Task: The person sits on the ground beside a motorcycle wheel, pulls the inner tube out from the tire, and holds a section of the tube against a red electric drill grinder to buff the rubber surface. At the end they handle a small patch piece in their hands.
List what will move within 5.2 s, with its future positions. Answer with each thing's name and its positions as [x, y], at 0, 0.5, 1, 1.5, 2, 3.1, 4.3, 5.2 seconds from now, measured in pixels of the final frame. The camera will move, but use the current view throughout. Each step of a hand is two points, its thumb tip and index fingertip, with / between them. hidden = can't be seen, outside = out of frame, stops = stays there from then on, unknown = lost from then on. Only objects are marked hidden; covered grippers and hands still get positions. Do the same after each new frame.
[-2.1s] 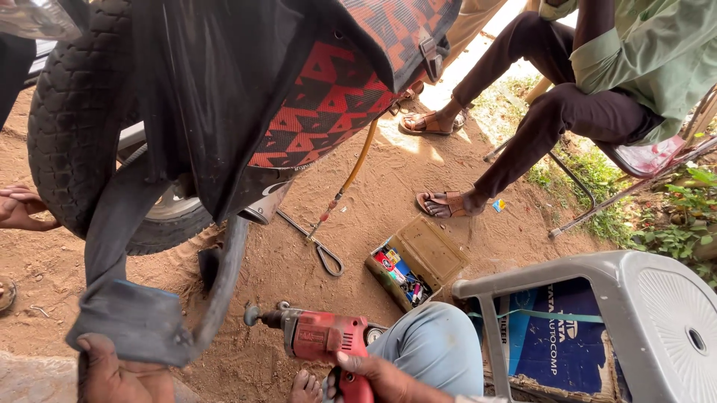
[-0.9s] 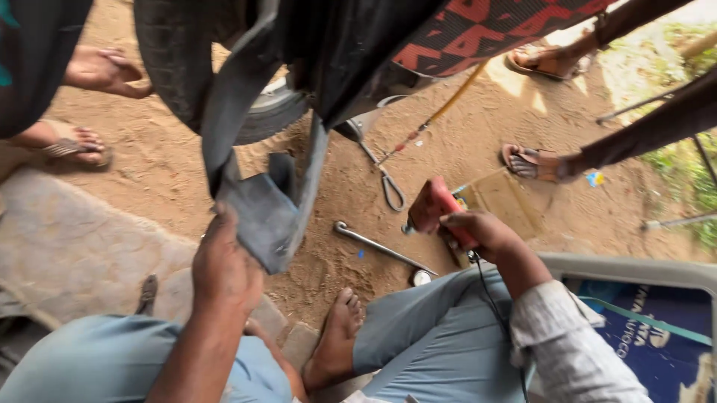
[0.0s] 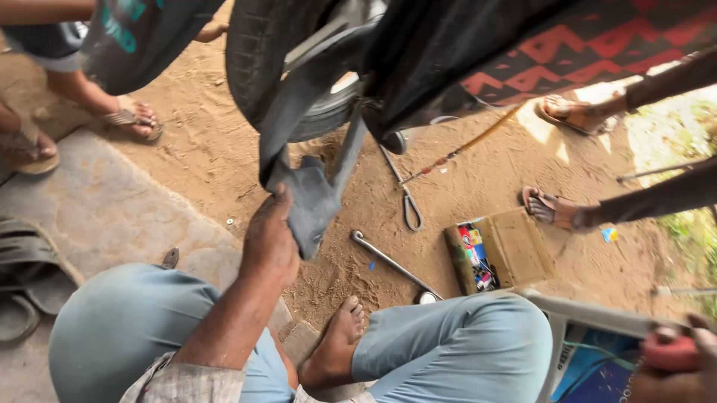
black rubber inner tube: [291, 179] [295, 182] [296, 186] [309, 191] [302, 182] [310, 179] stops
red electric drill grinder: [670, 351] outside outside outside [499, 307] [412, 290] stops
left hand: [283, 187]/[307, 185] [279, 184]/[301, 182] [277, 187]/[296, 183] [292, 191]/[311, 184] [282, 187]/[306, 179] [307, 196]/[329, 192] [315, 196]/[334, 192] [309, 194]/[329, 187]

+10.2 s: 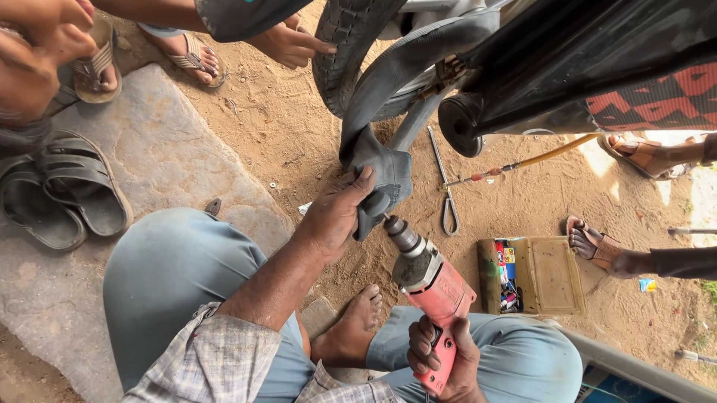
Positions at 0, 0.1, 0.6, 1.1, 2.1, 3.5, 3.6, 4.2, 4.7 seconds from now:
red electric drill grinder: [436, 292] [436, 292] [441, 289] [444, 292] [448, 293] [449, 291] [451, 290] [443, 293] [443, 293]
left hand: [367, 171]/[379, 174] [367, 170]/[381, 174] [364, 166]/[381, 164] [365, 169]/[384, 167] [363, 168]/[381, 174] [353, 159]/[375, 166] stops

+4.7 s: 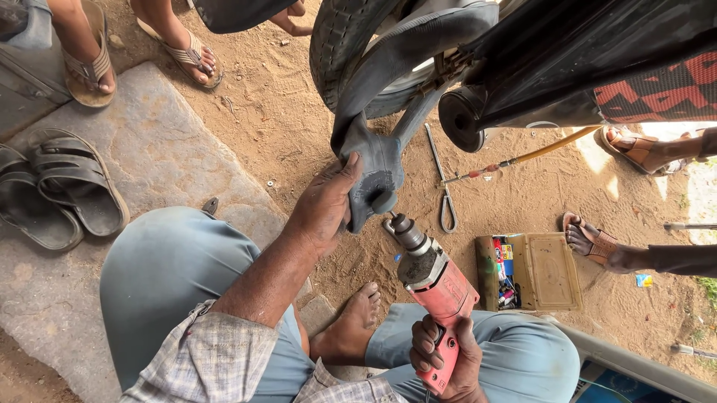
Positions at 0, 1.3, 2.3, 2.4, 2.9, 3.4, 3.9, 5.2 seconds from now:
left hand: [354, 154]/[375, 162] [364, 165]/[382, 169] [371, 175]/[384, 181] [372, 174]/[385, 181] [368, 172]/[382, 177] stops

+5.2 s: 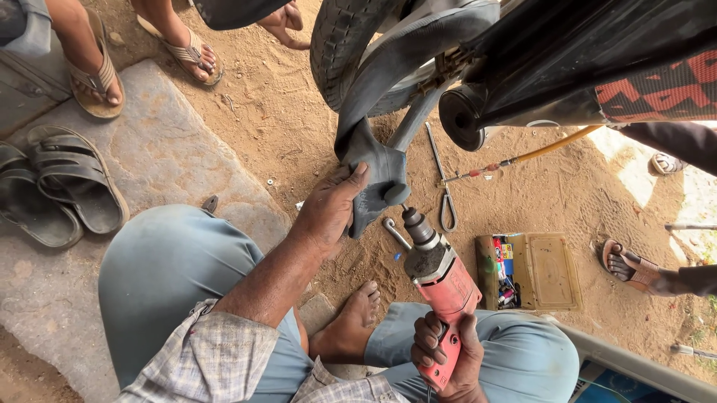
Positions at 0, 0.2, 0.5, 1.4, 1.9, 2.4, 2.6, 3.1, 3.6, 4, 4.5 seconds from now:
left hand: [362, 168]/[376, 174] [360, 166]/[376, 169] [358, 165]/[374, 169] [357, 162]/[375, 166] [352, 157]/[372, 165] [353, 156]/[373, 162] [353, 155]/[372, 168] [361, 164]/[372, 173] stops

